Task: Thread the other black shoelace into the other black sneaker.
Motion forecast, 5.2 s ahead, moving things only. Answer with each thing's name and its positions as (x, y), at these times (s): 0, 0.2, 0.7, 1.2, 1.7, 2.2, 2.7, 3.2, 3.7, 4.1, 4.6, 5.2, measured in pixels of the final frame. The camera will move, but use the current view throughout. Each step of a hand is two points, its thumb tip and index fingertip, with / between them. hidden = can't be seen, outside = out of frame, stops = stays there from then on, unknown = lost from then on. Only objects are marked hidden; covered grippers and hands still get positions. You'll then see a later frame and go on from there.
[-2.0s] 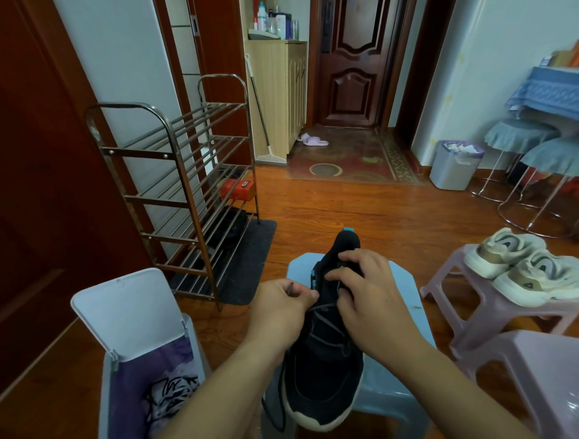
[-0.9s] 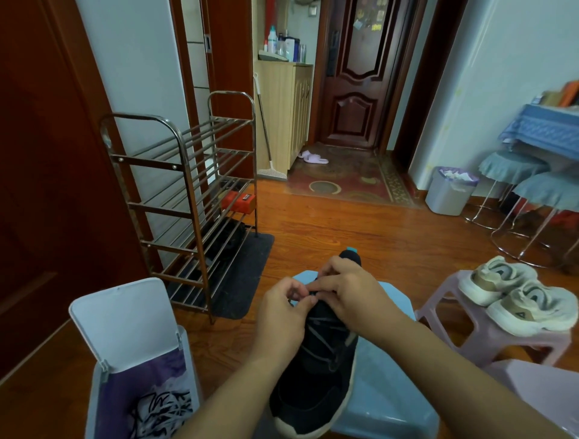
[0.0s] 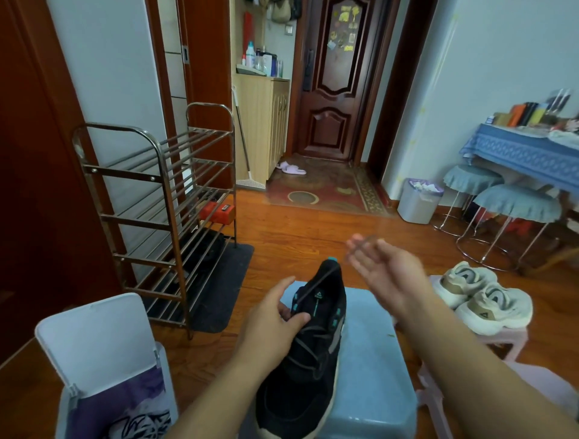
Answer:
black sneaker with teal accents: (306, 353) (307, 356) (312, 363) (313, 364) (316, 362) (314, 361) (314, 362) (314, 361) (314, 359) (314, 362) (314, 365) (315, 360)
black shoelace: (312, 317) (317, 320) (306, 345) (324, 338) (329, 340) (325, 346) (327, 350) (318, 341) (321, 329) (320, 331) (320, 336) (309, 346)
left hand: (309, 310)/(300, 274) (308, 309)/(310, 279) (288, 296)/(307, 293) (299, 309)/(308, 289) (311, 332)/(327, 335) (323, 335)/(332, 326) (322, 334)/(330, 322) (314, 330)/(304, 283) (315, 327)/(305, 283) (316, 329)/(305, 284) (316, 330)/(304, 283) (275, 300)/(268, 294)
right hand: (376, 244)/(365, 240) (404, 244)/(400, 251) (319, 290)/(328, 295) (395, 304)/(393, 321) (350, 310)/(348, 314) (342, 317)/(341, 325) (344, 314)/(343, 326) (332, 302)/(336, 308) (394, 275)/(391, 291) (362, 291)/(362, 301) (345, 286)/(350, 308) (358, 306)/(354, 315)

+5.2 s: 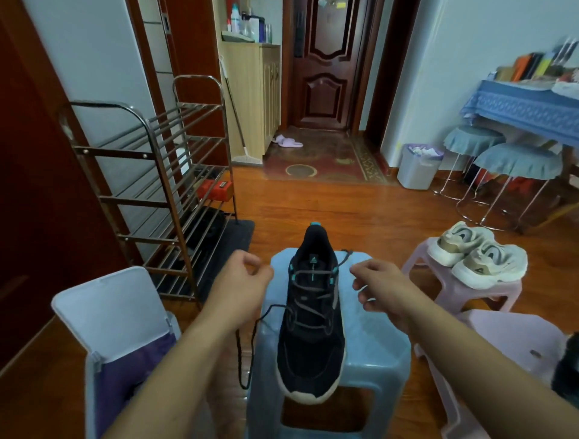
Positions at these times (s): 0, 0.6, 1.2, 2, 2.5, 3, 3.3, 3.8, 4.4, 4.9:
black shoelace: (306, 303) (309, 302) (323, 292) (320, 307) (328, 308) (328, 307) (332, 307) (316, 305) (313, 307) (283, 297)
left hand: (272, 263)/(265, 259) (289, 300)/(291, 307) (335, 296)/(333, 302) (371, 379)/(427, 341) (323, 296)/(328, 283) (319, 305)/(331, 293) (325, 298)/(336, 293) (295, 286)/(301, 291) (305, 310)/(293, 309) (127, 249)/(129, 256)
right hand: (353, 266)/(349, 275) (341, 301)/(335, 303) (333, 302)/(322, 303) (373, 283)/(367, 277) (338, 305)/(336, 311) (335, 302)/(339, 309) (337, 308)/(333, 311) (334, 311)/(318, 291) (343, 301)/(316, 285) (340, 294)/(317, 288)

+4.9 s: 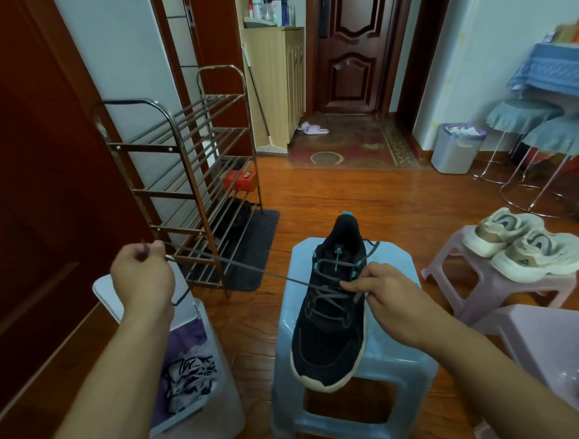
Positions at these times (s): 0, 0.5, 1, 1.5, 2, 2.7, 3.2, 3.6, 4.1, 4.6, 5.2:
black shoelace: (303, 285) (323, 297) (344, 302) (355, 292) (336, 292) (332, 291) (333, 289) (334, 292) (317, 283) (328, 293) (312, 285)
left hand: (153, 238)/(156, 244) (345, 320)/(340, 324) (309, 275)/(320, 296) (358, 277)/(378, 266) (324, 286)/(328, 285) (322, 283)/(324, 276) (321, 274)/(318, 280) (323, 283)/(325, 274) (207, 238)/(209, 228) (322, 285)/(309, 287) (218, 252)/(208, 250)
right hand: (362, 284)/(338, 277) (338, 293)/(317, 260) (422, 340)/(445, 359) (354, 286)/(341, 297) (344, 293)/(349, 299) (339, 292)/(337, 292) (337, 291)/(336, 293) (331, 287)/(332, 293) (335, 291)/(337, 291) (335, 309)/(345, 279) (336, 306)/(341, 263)

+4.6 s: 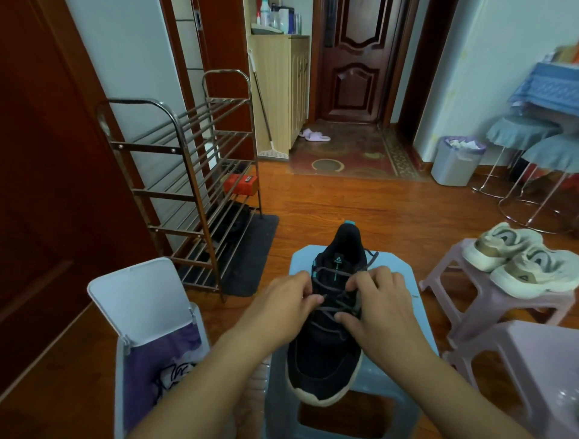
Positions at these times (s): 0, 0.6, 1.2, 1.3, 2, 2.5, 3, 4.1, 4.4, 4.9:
black sneaker with teal accents: (330, 317) (329, 316) (326, 318) (326, 318) (327, 317) (333, 320) (335, 322) (339, 322) (356, 317) (354, 318)
black shoelace: (328, 303) (312, 294) (319, 300) (318, 300) (318, 298) (323, 303) (322, 302) (339, 302) (348, 297) (353, 295)
left hand: (323, 294)/(309, 296) (217, 256)/(208, 255) (305, 274)/(302, 288) (306, 277)/(302, 290) (306, 280)/(310, 288) (314, 283)/(317, 291) (316, 284)/(320, 290) (313, 276)/(331, 260) (318, 280)/(333, 262) (322, 282)/(334, 266)
right hand: (335, 320)/(346, 289) (336, 316)/(342, 273) (333, 300)/(329, 274) (332, 295)/(330, 274) (326, 281)/(314, 274) (333, 284)/(330, 282) (327, 293)/(324, 291) (364, 250)/(365, 263) (380, 253)/(385, 265) (424, 276)/(426, 289)

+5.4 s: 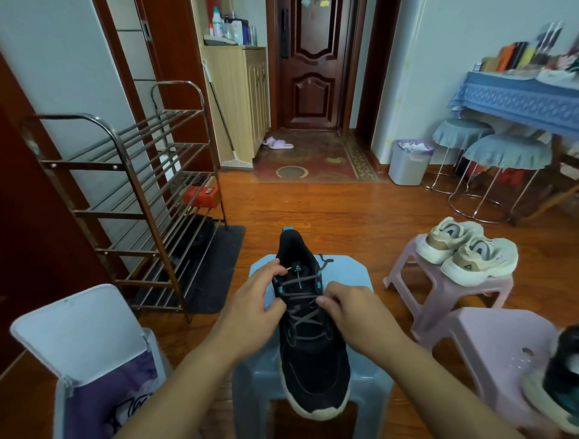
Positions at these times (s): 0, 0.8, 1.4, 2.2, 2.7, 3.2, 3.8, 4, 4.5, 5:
black shoelace: (306, 306) (308, 305) (307, 305) (307, 306) (306, 307) (314, 296) (311, 303) (310, 302) (322, 299) (297, 298)
left hand: (280, 297)/(290, 269) (289, 288)/(290, 266) (289, 289)/(289, 266) (288, 290)/(288, 266) (289, 290)/(289, 265) (289, 290)/(287, 263) (289, 290)/(288, 263) (291, 290)/(289, 263) (295, 290)/(290, 258) (276, 283)/(286, 265)
right hand: (316, 295)/(329, 307) (328, 293)/(325, 298) (325, 286)/(322, 293) (326, 288)/(323, 292) (317, 277)/(321, 277) (382, 220)/(379, 217) (317, 276)/(320, 267) (327, 264)/(332, 272) (375, 236)/(367, 254) (294, 286)/(299, 295)

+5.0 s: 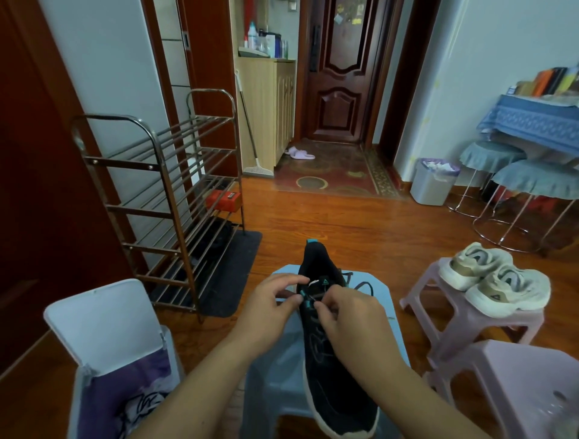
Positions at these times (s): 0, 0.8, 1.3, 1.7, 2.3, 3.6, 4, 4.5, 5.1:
black sneaker with teal accents: (331, 342) (328, 344) (327, 344) (329, 343) (330, 343) (329, 342) (329, 342) (324, 343) (316, 340)
black shoelace: (320, 312) (315, 301) (315, 301) (314, 300) (308, 307) (315, 308) (321, 315) (322, 319) (317, 320)
left hand: (299, 295)/(310, 278) (295, 293)/(309, 276) (296, 291)/(302, 283) (286, 292)/(301, 283) (199, 246)/(207, 242) (235, 269)/(229, 279) (265, 281)/(257, 276) (309, 294)/(303, 275) (298, 290)/(298, 277)
right hand: (318, 300)/(322, 309) (306, 302)/(310, 311) (302, 304)/(307, 311) (304, 291)/(309, 298) (322, 308)/(315, 286) (358, 309)/(339, 280) (343, 280)/(344, 255) (334, 300)/(330, 272) (340, 298)/(335, 273)

